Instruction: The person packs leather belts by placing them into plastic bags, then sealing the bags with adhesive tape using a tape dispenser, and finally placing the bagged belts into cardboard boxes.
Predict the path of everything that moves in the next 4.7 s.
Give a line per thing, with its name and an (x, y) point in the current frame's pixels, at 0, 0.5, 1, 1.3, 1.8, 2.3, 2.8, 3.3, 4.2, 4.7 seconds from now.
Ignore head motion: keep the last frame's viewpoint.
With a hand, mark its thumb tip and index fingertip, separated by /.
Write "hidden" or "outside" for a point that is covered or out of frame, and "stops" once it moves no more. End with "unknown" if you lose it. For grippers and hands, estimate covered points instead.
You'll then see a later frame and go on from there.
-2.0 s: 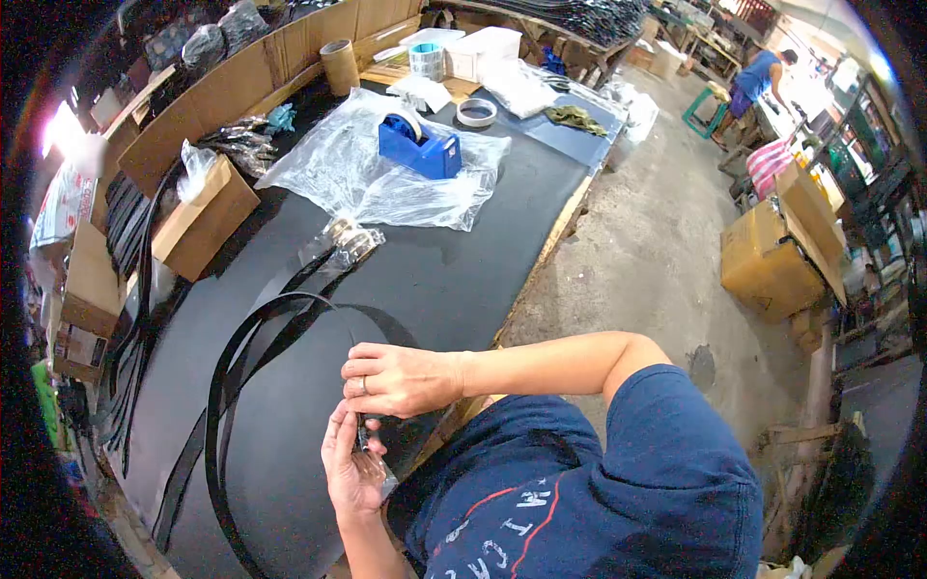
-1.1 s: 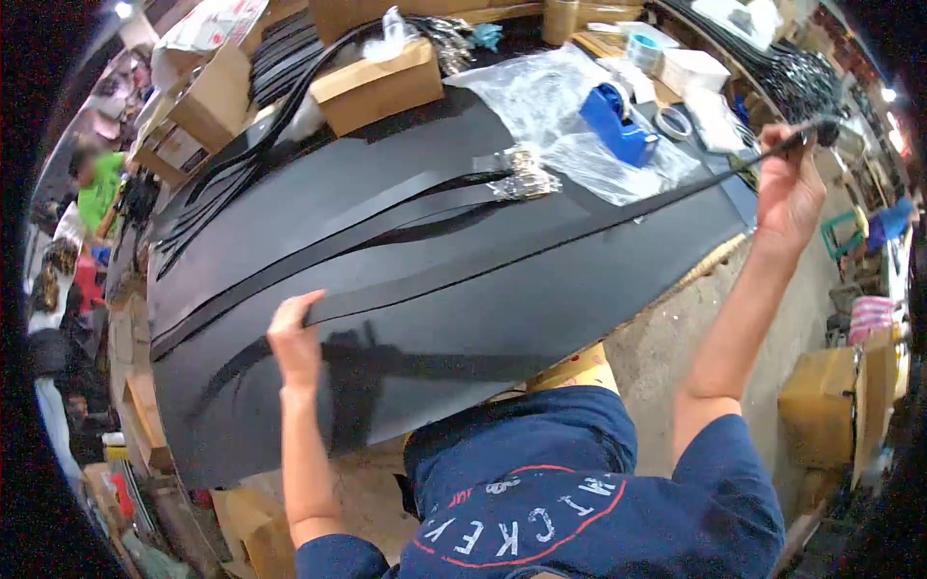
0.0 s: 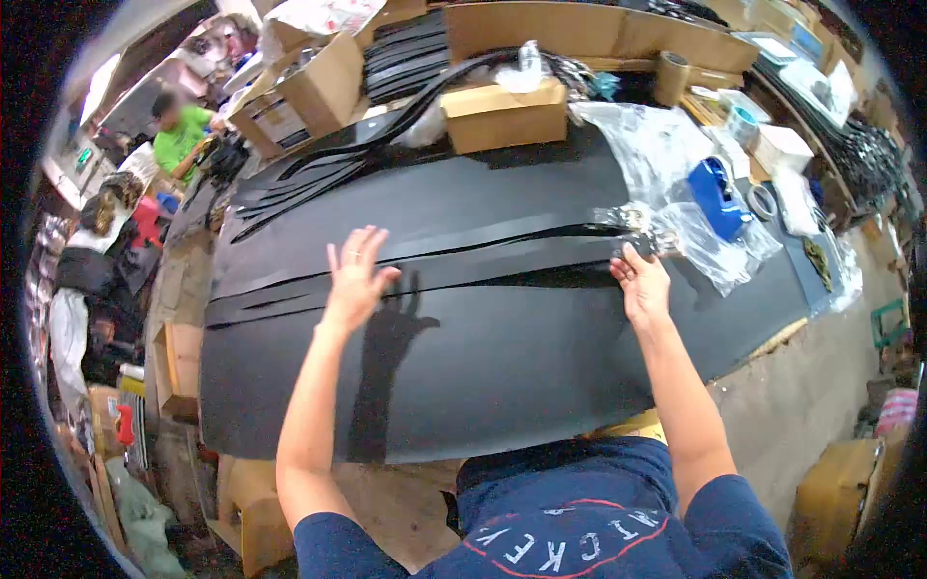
black leather belt with buckle: (435, 275) (454, 276) (465, 279) hidden hidden hidden hidden hidden hidden hidden
bunch of black leather belts: (420, 261) (420, 261) (422, 260) (408, 263) (394, 264) (417, 280) (417, 272) (418, 275) (425, 293) (401, 286)
left hand: (394, 271)/(382, 233) (599, 268)/(616, 222) (610, 255)/(617, 232) (609, 253)/(617, 227) (617, 221)/(622, 209) (621, 253)/(634, 226) (611, 210)/(618, 194) (602, 219)/(621, 199) (625, 276)/(634, 263) (621, 302)/(623, 262)
right hand: (628, 245)/(633, 243) (623, 241)/(622, 246) (665, 265)/(674, 236) (640, 262)/(635, 232) (656, 250)/(656, 215) (650, 305)/(651, 286) (645, 307)/(651, 287) (644, 305)/(649, 287) (644, 323)/(648, 303) (638, 305)/(635, 267)

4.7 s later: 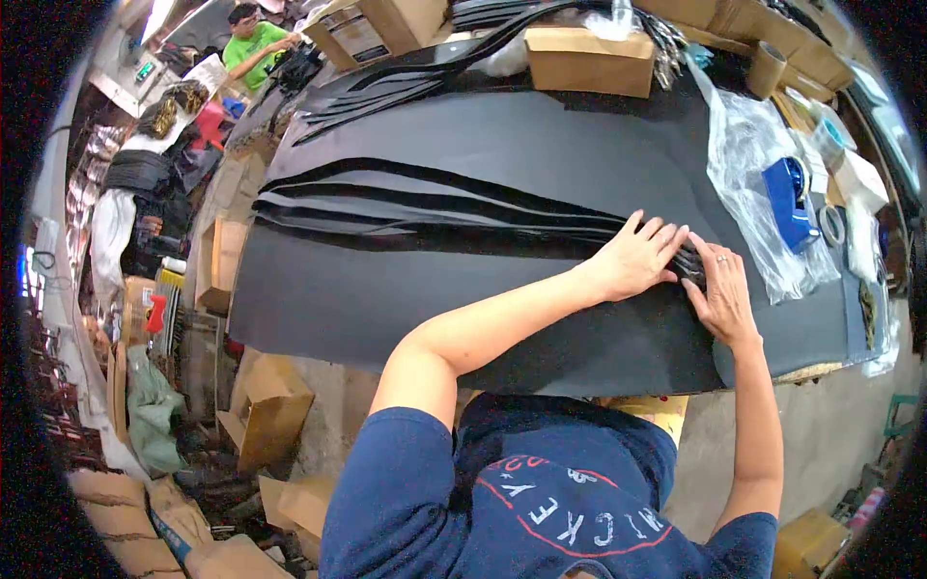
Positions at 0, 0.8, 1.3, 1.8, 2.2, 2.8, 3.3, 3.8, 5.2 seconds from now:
bunch of black leather belts: (456, 210) (449, 214) (461, 229) (493, 237) (480, 238) (512, 237) (569, 229) (577, 232) (514, 218)
left hand: (671, 274)/(683, 233) (501, 280)/(485, 246) (374, 269)/(357, 265) (319, 255)/(314, 251) (252, 261)/(256, 252) (663, 312)/(698, 251) (710, 301)/(727, 273) (711, 288)/(728, 270) (676, 261)/(713, 249)
right hand: (687, 283)/(693, 241) (719, 307)/(722, 273) (731, 315)/(737, 279) (730, 316)/(736, 279) (731, 316)/(736, 279) (724, 309)/(738, 279) (723, 326)/(762, 291) (717, 316)/(759, 294) (680, 329)/(656, 309)

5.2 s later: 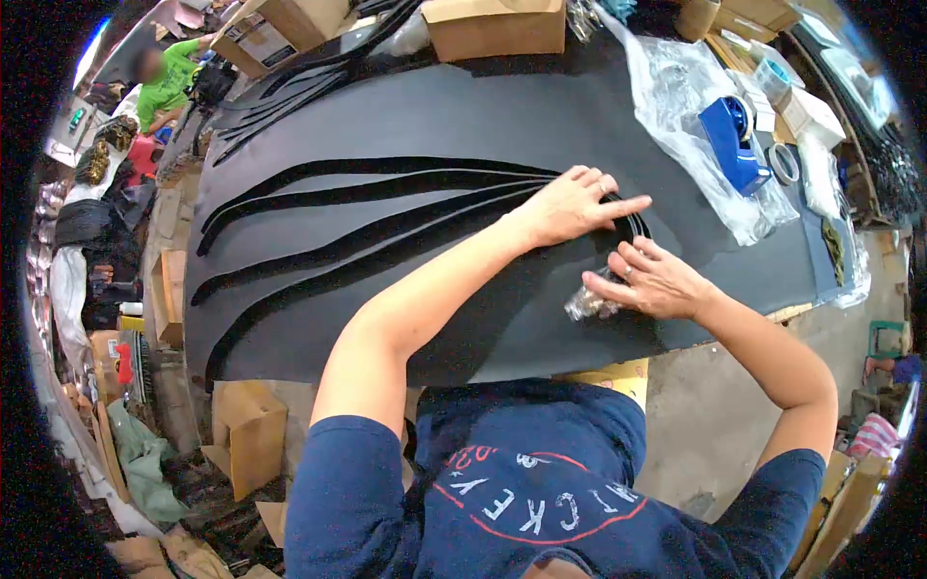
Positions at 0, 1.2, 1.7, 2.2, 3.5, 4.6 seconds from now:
bunch of black leather belts: (420, 203) (406, 204) (409, 201) (407, 189) (404, 197) (555, 215)
left hand: (607, 220)/(648, 202) (547, 207)/(540, 198) (551, 204)/(538, 200) (549, 196)/(540, 194) (475, 167)/(479, 148) (545, 184)/(556, 159)
right hand: (620, 293)/(588, 276) (545, 209)/(571, 137) (570, 258)/(576, 190) (536, 251)/(519, 222) (538, 156)/(535, 111) (567, 186)/(577, 155)

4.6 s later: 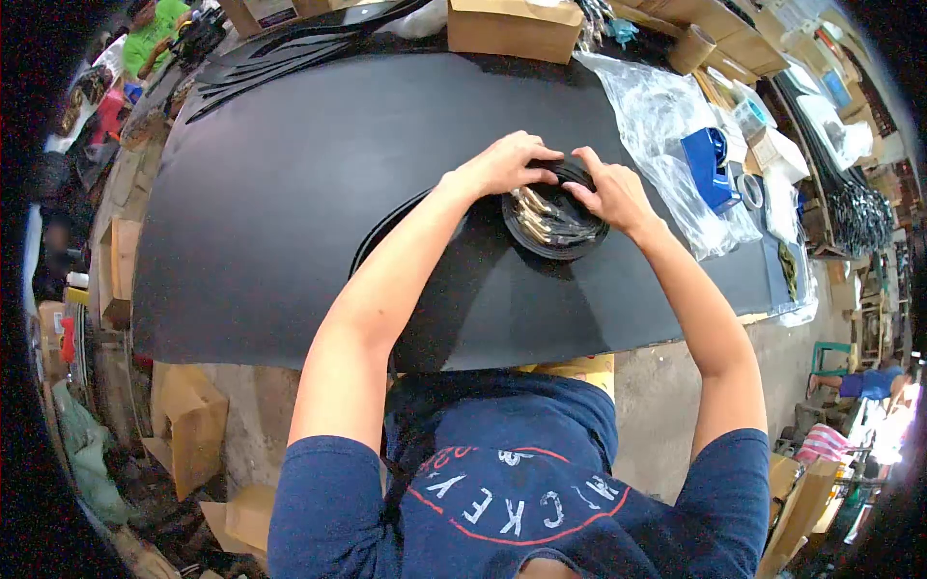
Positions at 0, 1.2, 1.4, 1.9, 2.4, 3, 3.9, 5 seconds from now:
bunch of black leather belts: (553, 211) (575, 199) (582, 208) (580, 213) (569, 211) (576, 247) (585, 241) (585, 239)
blue tape dispenser: (710, 168) (710, 168) (710, 168) (710, 168) (710, 168) (710, 168) (712, 169) (755, 232)
left hand: (548, 181)/(560, 160) (564, 194)/(530, 127) (564, 196)/(569, 120) (570, 203)/(584, 153) (550, 217)/(524, 159) (557, 212)/(570, 152) (555, 215)/(570, 174) (553, 215)/(567, 173)
right hand: (569, 186)/(581, 158) (605, 208)/(617, 218) (618, 240)/(632, 243) (565, 213)/(568, 129) (560, 199)/(584, 151) (564, 221)/(569, 172) (698, 187)/(717, 197) (743, 254)/(757, 263)

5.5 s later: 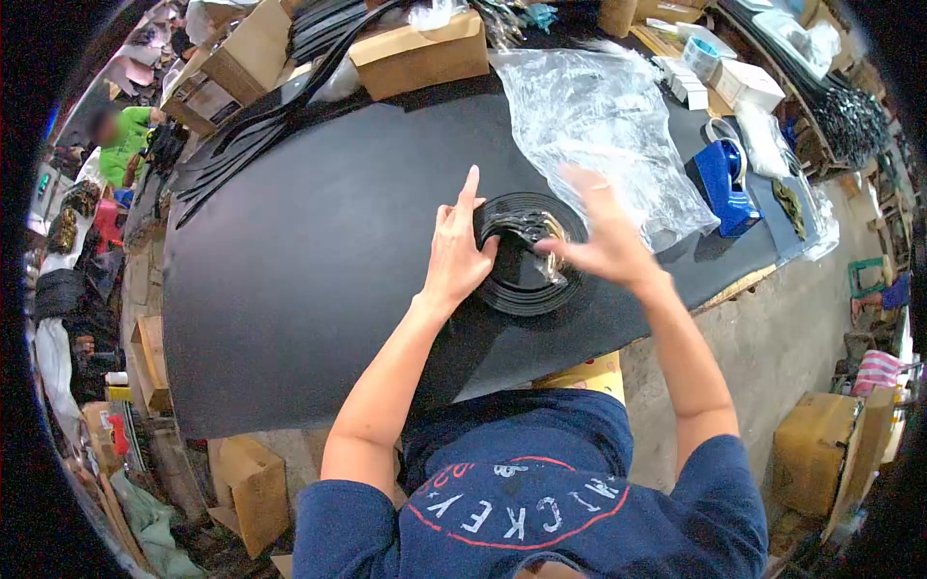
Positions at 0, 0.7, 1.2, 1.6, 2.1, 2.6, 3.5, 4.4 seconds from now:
bunch of black leather belts: (527, 253) (576, 316) (699, 318) (711, 264) (634, 266) (630, 249) (469, 229) (489, 253)
large clear plastic bag: (601, 145) (601, 145) (599, 136) (590, 154) (583, 151) (601, 199) (507, 259) (562, 287)
left hand: (489, 240)/(472, 168) (564, 259)/(563, 169) (618, 212)/(613, 193) (616, 180)/(598, 195) (627, 149)/(609, 158) (695, 344)/(681, 321) (677, 309)/(660, 265) (406, 264)/(397, 249)
right hand: (549, 241)/(569, 166) (583, 288)/(572, 229) (714, 300)/(720, 238) (680, 237)/(685, 184) (637, 235)/(634, 174) (617, 224)/(622, 189) (503, 200)/(473, 160) (500, 214)/(471, 185)

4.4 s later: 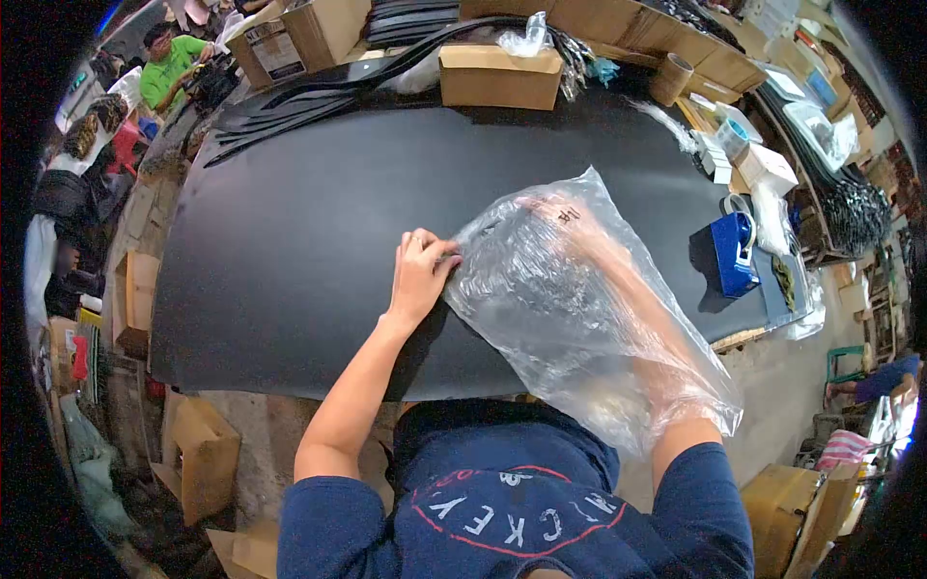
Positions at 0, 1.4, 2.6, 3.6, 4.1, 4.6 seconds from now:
bunch of black leather belts: (529, 268) (569, 244) (565, 261) (567, 255) stops
large clear plastic bag: (587, 311) (607, 296) (593, 304) (618, 292) (624, 285) (624, 284)
left hand: (453, 259)/(448, 243) (542, 225)/(536, 183) stops
right hand: (547, 235)/(527, 203) (582, 244)/(590, 201) (530, 313)/(614, 252) (475, 324)/(540, 238) (552, 293)/(617, 214) (560, 294)/(635, 236)

